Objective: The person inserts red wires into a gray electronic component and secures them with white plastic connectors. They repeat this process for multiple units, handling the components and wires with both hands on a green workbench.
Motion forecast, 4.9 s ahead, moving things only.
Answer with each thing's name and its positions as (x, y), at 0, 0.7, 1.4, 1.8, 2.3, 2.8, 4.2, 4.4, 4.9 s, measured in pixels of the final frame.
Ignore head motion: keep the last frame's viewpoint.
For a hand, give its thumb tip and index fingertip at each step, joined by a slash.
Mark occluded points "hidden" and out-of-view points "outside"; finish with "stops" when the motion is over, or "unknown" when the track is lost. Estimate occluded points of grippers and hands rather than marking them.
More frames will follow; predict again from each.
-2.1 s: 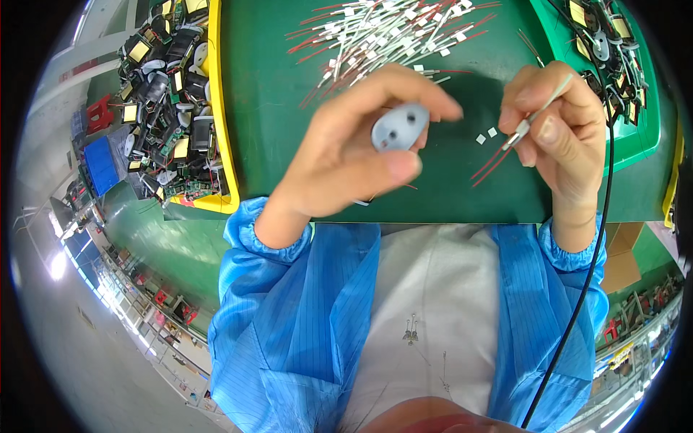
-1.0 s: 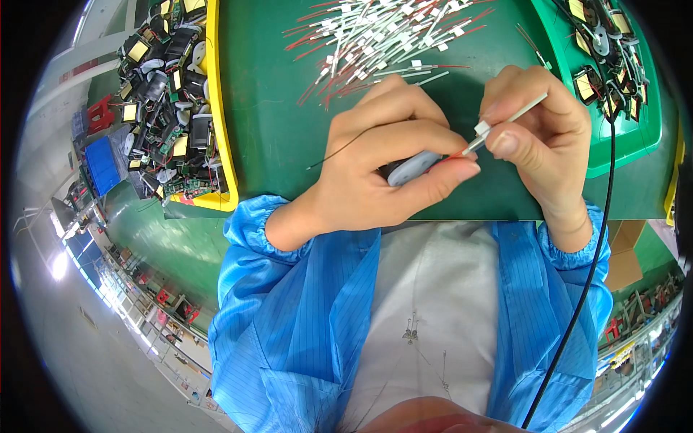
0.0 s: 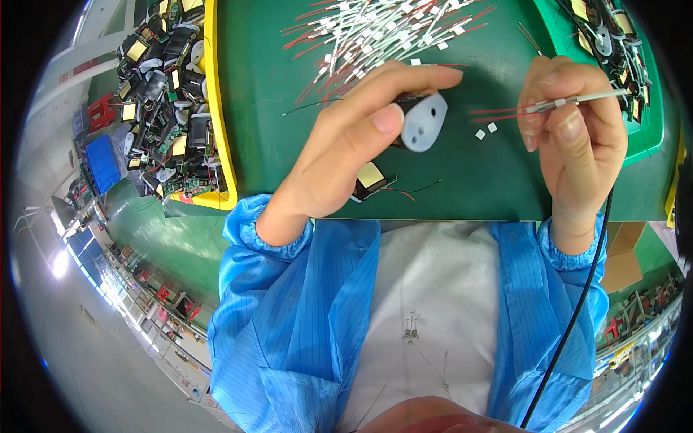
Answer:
black electronic component with gray oval cap: (420, 120) (402, 131) (396, 160) (392, 161) (420, 132) (392, 175) (381, 171) (412, 134) (430, 143)
white stem with connector and red wires: (552, 104) (532, 121) (457, 161) (457, 157) (557, 132) (465, 171) (563, 104) (564, 108) (563, 158)
left hand: (400, 111)/(440, 77) (411, 131)/(416, 104) (449, 176)/(456, 160) (446, 170)/(457, 150) (445, 176)/(425, 98) (440, 190)/(444, 179) (408, 135)/(414, 148) (420, 148)/(427, 102) (445, 184)/(437, 113)
right hand: (568, 116)/(536, 74) (544, 131)/(505, 111) (473, 175)/(436, 136) (469, 171)/(470, 140) (590, 159)/(572, 103) (478, 174)/(483, 154) (574, 114)/(541, 93) (577, 123)/(544, 90) (559, 183)/(556, 127)

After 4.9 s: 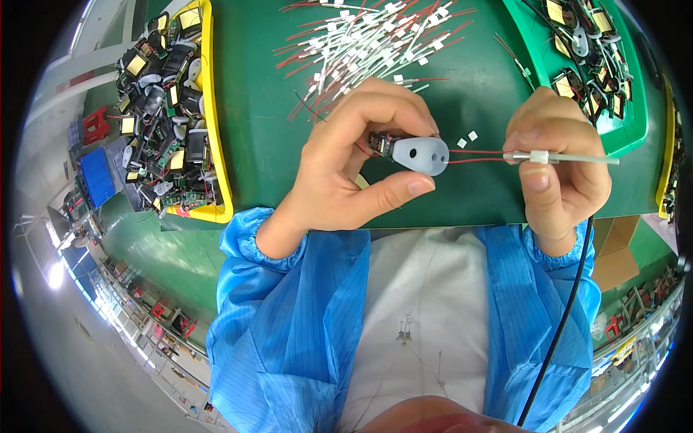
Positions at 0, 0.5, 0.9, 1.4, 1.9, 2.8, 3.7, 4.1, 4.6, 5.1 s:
black electronic component with gray oval cap: (412, 153) (415, 169) (414, 173) (413, 167) (411, 165) (407, 163) (408, 171) (407, 169) (408, 171) (403, 173)
white stem with connector and red wires: (534, 157) (522, 182) (516, 190) (496, 215) (496, 209) (493, 211) (497, 200) (494, 204) stops
left hand: (427, 190)/(417, 125) (428, 206)/(426, 144) (425, 213)/(423, 146) (425, 208)/(422, 145) (425, 209)/(419, 144) (417, 198)/(422, 134) (415, 202)/(423, 141) (415, 200)/(423, 140) (415, 203)/(423, 143) (405, 203)/(420, 146)
right hand: (531, 180)/(527, 130) (513, 212)/(514, 166) (502, 209)/(510, 167) (474, 224)/(497, 191) (477, 226)/(496, 186) (473, 219)/(497, 188) (478, 215)/(500, 178) (476, 217)/(497, 181) (479, 215)/(495, 178) (476, 213)/(490, 181)

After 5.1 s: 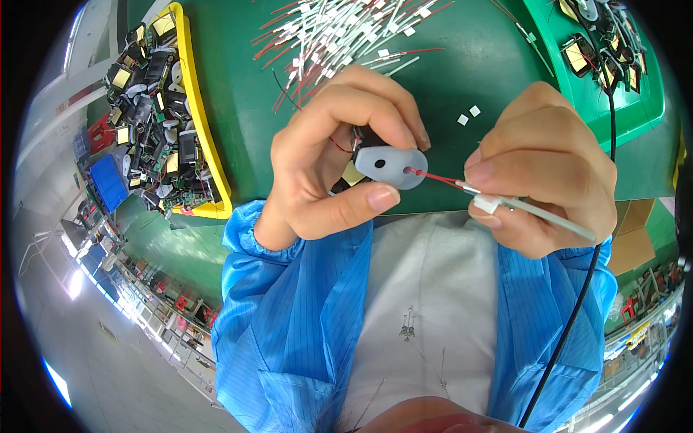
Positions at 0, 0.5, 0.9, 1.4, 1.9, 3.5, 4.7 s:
black electronic component with gray oval cap: (387, 162) (397, 159) (395, 160) (394, 159) (393, 158) (389, 155) (363, 145)
white stem with connector and red wires: (486, 197) (483, 193) (485, 201) (478, 204) (484, 199) (482, 198) (498, 143)
left hand: (392, 195)/(403, 130) (405, 193)/(417, 135) (402, 191)/(414, 132) unknown
right hand: (472, 208)/(486, 171) (468, 203)/(490, 168) (470, 212)/(493, 176) (453, 199)/(489, 175) (473, 207)/(490, 168) (472, 214)/(488, 166) (502, 165)/(488, 126)

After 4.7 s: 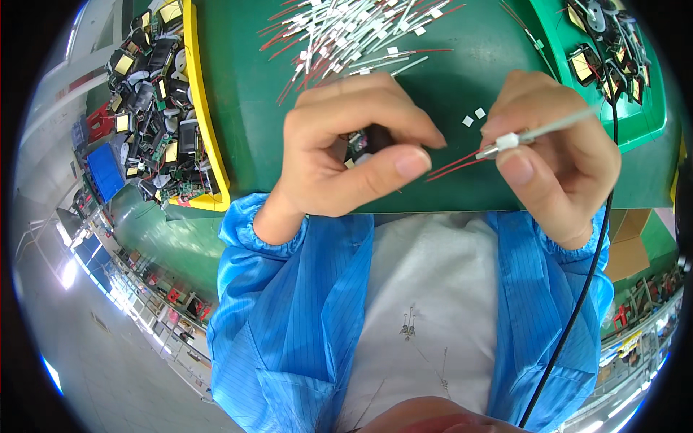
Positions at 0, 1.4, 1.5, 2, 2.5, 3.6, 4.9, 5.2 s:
black electronic component with gray oval cap: (369, 142) (413, 158) (413, 158) (412, 157) (412, 156) (412, 146) (408, 150) (409, 153)
white stem with connector and red wires: (505, 145) (531, 156) (532, 158) (531, 174) (527, 178) (499, 205) (500, 193) (500, 195)
left hand: (422, 166)/(426, 144) (437, 201)/(432, 126) (437, 204)/(431, 127) unknown
right hand: (508, 166)/(496, 128) (540, 200)/(520, 122) (535, 205)/(520, 129) (523, 207)/(525, 142) (515, 202)/(524, 150) (479, 211)/(500, 176) (481, 216)/(497, 167) (483, 209)/(502, 166)

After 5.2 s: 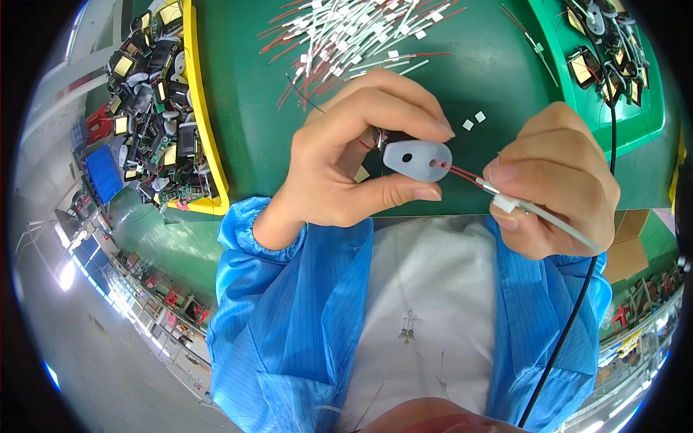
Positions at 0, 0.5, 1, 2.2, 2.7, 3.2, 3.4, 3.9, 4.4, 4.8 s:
black electronic component with gray oval cap: (412, 156) (410, 160) (411, 161) (403, 147) (399, 153) (400, 130) (404, 145) (409, 121) (410, 124) (417, 112)
white stem with connector and red wires: (504, 198) (502, 200) (496, 203) (454, 151) (445, 153) (442, 133) (444, 145) (448, 110) (447, 115) (450, 98)
left hand: (435, 206)/(433, 129) (433, 209)/(433, 135) (434, 206)/(433, 136) (437, 189)/(418, 120) (429, 194)/(413, 128) (439, 169)/(406, 107) (437, 176)/(414, 116) (441, 147)/(411, 101) (444, 146)/(412, 104) (436, 133)/(424, 99)
right hand: (486, 212)/(505, 169) (487, 216)/(506, 174) (481, 204)/(502, 173) (456, 157)/(457, 130) (446, 163)/(448, 139) (440, 141)/(445, 121) (444, 147)/(446, 128) (459, 120)/(458, 100) (453, 117)/(458, 105) (463, 110)/(461, 97)

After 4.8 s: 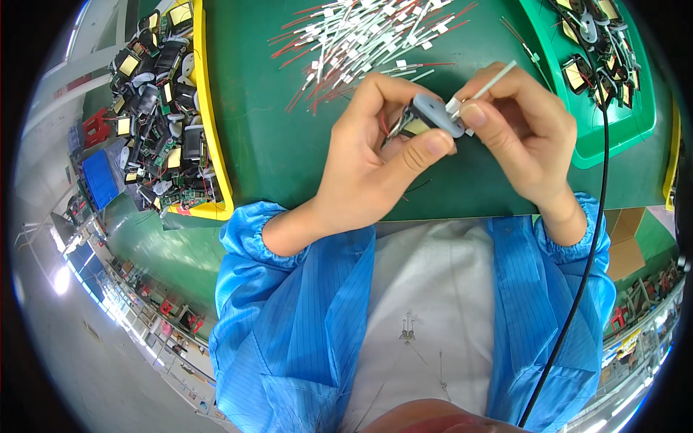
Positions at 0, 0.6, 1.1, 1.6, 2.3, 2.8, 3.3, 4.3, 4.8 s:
black electronic component with gray oval cap: (427, 118) (424, 127) (420, 117) (438, 95) hidden hidden hidden hidden hidden
white stem with connector and red wires: (458, 105) (461, 122) (445, 97) (469, 67) hidden hidden hidden hidden hidden
black electronic component with gray oval cap: (363, 177) (363, 177) (363, 177) (363, 177) (363, 177) (353, 180) (378, 105) (386, 117) (393, 123)
white stem with connector and red wires: hidden hidden hidden hidden (399, 90) (413, 92) (525, 87) (510, 99) (497, 133)
left hand: (445, 137)/(433, 105) (435, 144)/(433, 123) (391, 96)/(428, 105) (392, 99)/(394, 56) (290, 144)/(259, 139) (357, 173)/(339, 162) (395, 101)/(413, 64) (402, 153)/(396, 85) (400, 170)/(393, 91)
right hand: (470, 116)/(467, 104) (474, 127)/(472, 111) (459, 119)/(463, 101) (474, 92)/(488, 66) (430, 102)/(421, 89) (433, 102)/(435, 87) (536, 109)/(521, 65) (542, 103)/(527, 82) (521, 150)/(527, 120)

